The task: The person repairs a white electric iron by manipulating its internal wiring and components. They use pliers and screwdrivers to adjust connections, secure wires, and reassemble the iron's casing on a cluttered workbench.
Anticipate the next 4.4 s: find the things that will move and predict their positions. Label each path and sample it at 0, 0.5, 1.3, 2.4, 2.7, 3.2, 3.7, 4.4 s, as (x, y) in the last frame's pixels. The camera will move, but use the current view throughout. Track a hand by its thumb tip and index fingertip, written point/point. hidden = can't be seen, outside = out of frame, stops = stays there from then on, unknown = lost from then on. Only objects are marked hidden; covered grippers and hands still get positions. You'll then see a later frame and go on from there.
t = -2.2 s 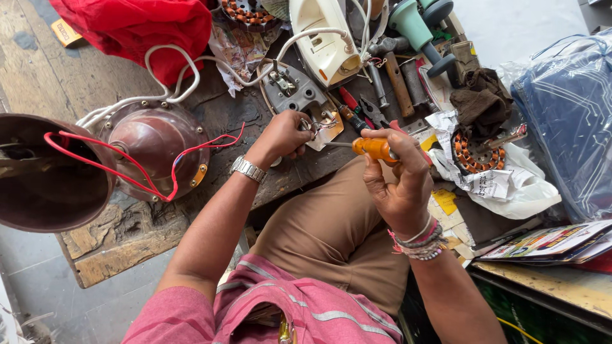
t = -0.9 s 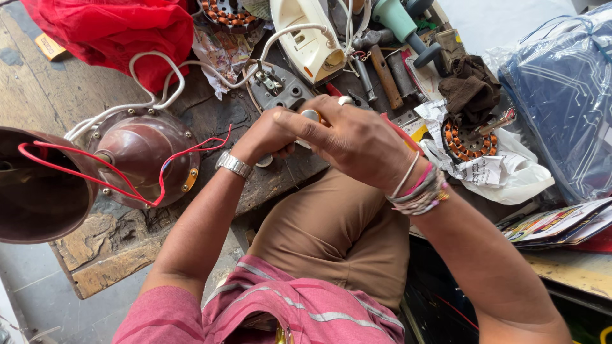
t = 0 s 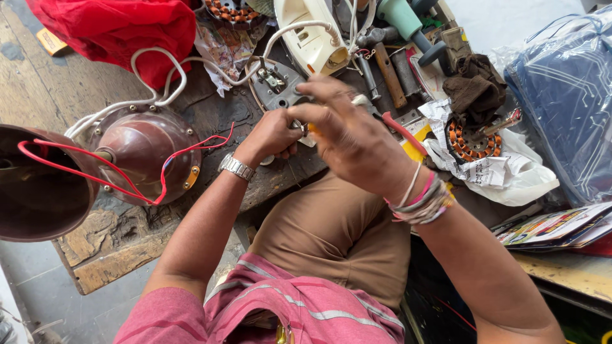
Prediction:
orange-handled screwdriver: (312, 126) (320, 117) (312, 128) (310, 121) (308, 120) (312, 120) (342, 125) (386, 133)
right hand: (306, 140)/(297, 103) (307, 139)/(290, 95) (310, 138)/(294, 111) (304, 129)/(286, 98) (303, 133)/(290, 107) (305, 126)/(285, 100) (307, 130)/(278, 104) (379, 147)/(419, 112)

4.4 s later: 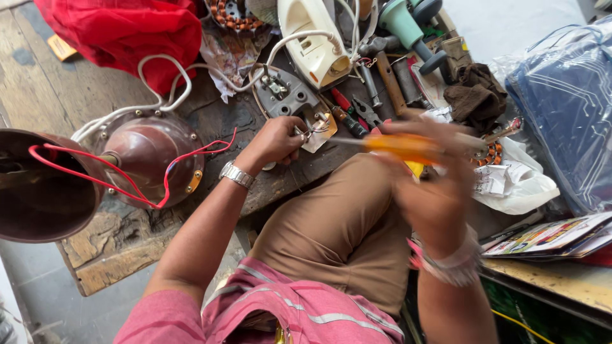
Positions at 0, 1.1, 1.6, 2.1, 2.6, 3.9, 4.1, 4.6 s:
orange-handled screwdriver: (384, 143) (400, 93) stops
left hand: (303, 138)/(307, 135) (307, 134)/(309, 125) (306, 124)/(312, 118) (323, 131)/(321, 123) (320, 142)/(322, 129) (259, 86)/(254, 69) (258, 78)/(258, 75) (251, 50)/(248, 39)
right hand: (379, 156)/(417, 124) (349, 127)/(358, 112) (326, 137)/(329, 132) (325, 137)/(330, 133) (326, 134)/(331, 134) (357, 131)/(365, 123) (354, 131)/(361, 123) (337, 59)/(370, 25)

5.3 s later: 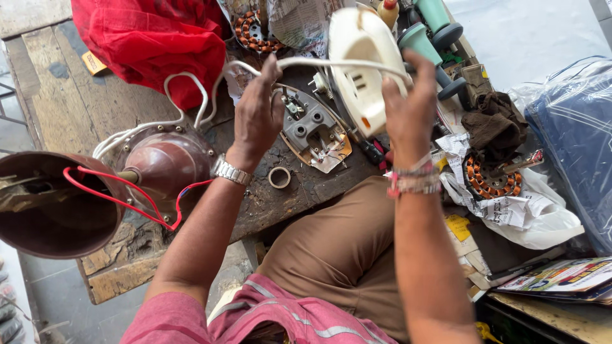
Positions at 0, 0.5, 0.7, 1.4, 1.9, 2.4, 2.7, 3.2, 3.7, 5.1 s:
white iron casing with cord: (367, 71) (373, 92) (370, 94) (388, 93) (403, 88) (388, 90) (376, 92) (401, 118) (397, 121) (384, 131)
grey metal iron soleplate: (311, 127) (311, 127) (311, 127) (314, 128) (294, 133) (286, 143) stops
left hand: (279, 89)/(269, 55) (292, 85)/(284, 88) (294, 83)/(283, 85) (310, 162)/(337, 111) (310, 164)/(311, 108) (326, 113)/(308, 56) (358, 74)/(343, 31) (369, 117)/(373, 117) (332, 150)/(343, 136) (346, 155)/(343, 144)
right hand: (387, 82)/(406, 61) (387, 110)/(406, 96) (386, 110)/(405, 95) (407, 110)/(436, 89) (420, 123)/(438, 104) (401, 120)/(415, 110) (391, 119)/(403, 105) (404, 122)/(410, 112) (389, 139)/(393, 126) (404, 125)/(404, 112)

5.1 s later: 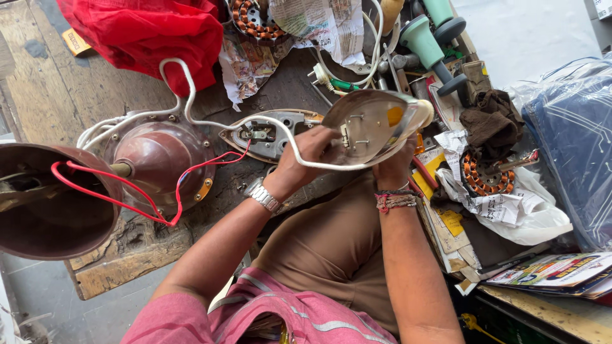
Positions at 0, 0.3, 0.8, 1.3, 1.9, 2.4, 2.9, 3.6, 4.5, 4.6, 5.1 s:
left hand: (340, 150)/(337, 138) (329, 133)/(329, 127) (345, 136)/(344, 130) (342, 134)/(336, 129) (319, 136)/(318, 128) (310, 127)/(310, 119) (320, 140)/(325, 129) (332, 143)/(337, 139) (327, 131)/(328, 123) (317, 127)/(317, 118) (309, 131)/(314, 120)

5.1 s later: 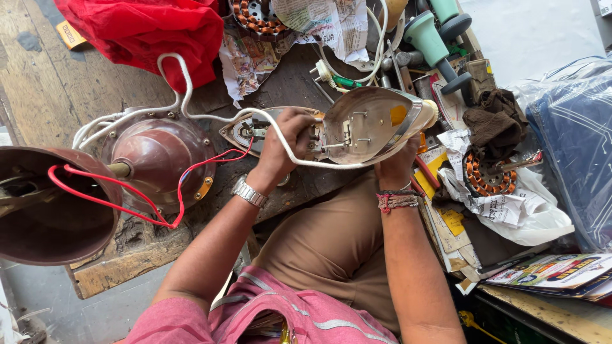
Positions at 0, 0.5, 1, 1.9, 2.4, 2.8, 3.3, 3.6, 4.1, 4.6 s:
white iron casing with cord: (378, 124) (382, 124) (384, 124) (385, 122) (385, 122) (385, 118) (372, 120) (373, 121) (372, 125) (354, 122)
left hand: (310, 130)/(315, 119) (312, 132)/(327, 124) (322, 135)/(324, 132) (342, 132)/(340, 127) (335, 136)/(338, 127) (338, 129)/(342, 124) (325, 121)/(326, 115) (318, 149)/(319, 140) (318, 141)/(321, 140) (302, 152)/(303, 121)
right hand: (393, 122)/(398, 108) (399, 122)/(403, 108) (405, 122)/(405, 109) (397, 118)/(400, 107) (396, 117)/(400, 104) (399, 113)/(402, 98) (382, 118)/(397, 100) (395, 117)/(396, 104) (398, 117)/(395, 104) (369, 122)/(396, 96)

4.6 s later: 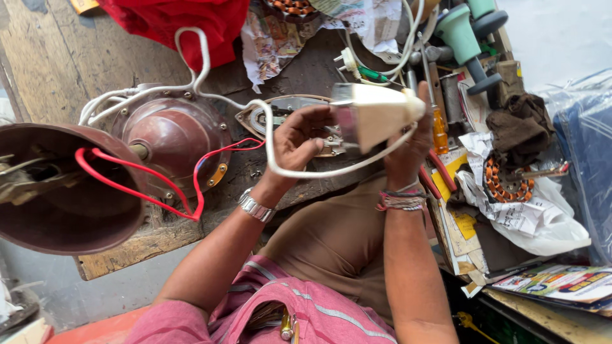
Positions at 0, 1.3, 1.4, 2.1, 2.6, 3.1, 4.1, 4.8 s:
white iron casing with cord: (377, 115) (305, 103) stops
grey metal iron soleplate: (291, 124) (296, 133) (296, 134) (297, 138) (300, 139) stops
left hand: (323, 142)/(326, 110) (253, 98)/(271, 91) (254, 98)/(272, 90) (268, 101)/(273, 97) (282, 106)/(278, 96) (281, 109)/(280, 97) (279, 112)/(277, 102) (281, 107)/(278, 99)
right hand: (393, 116)/(425, 90) (353, 137)/(355, 125) (355, 137)/(356, 126) (355, 141)/(361, 136) (357, 141)/(364, 129) (354, 138)/(353, 130) (357, 138)/(357, 131) (357, 140)/(371, 136)

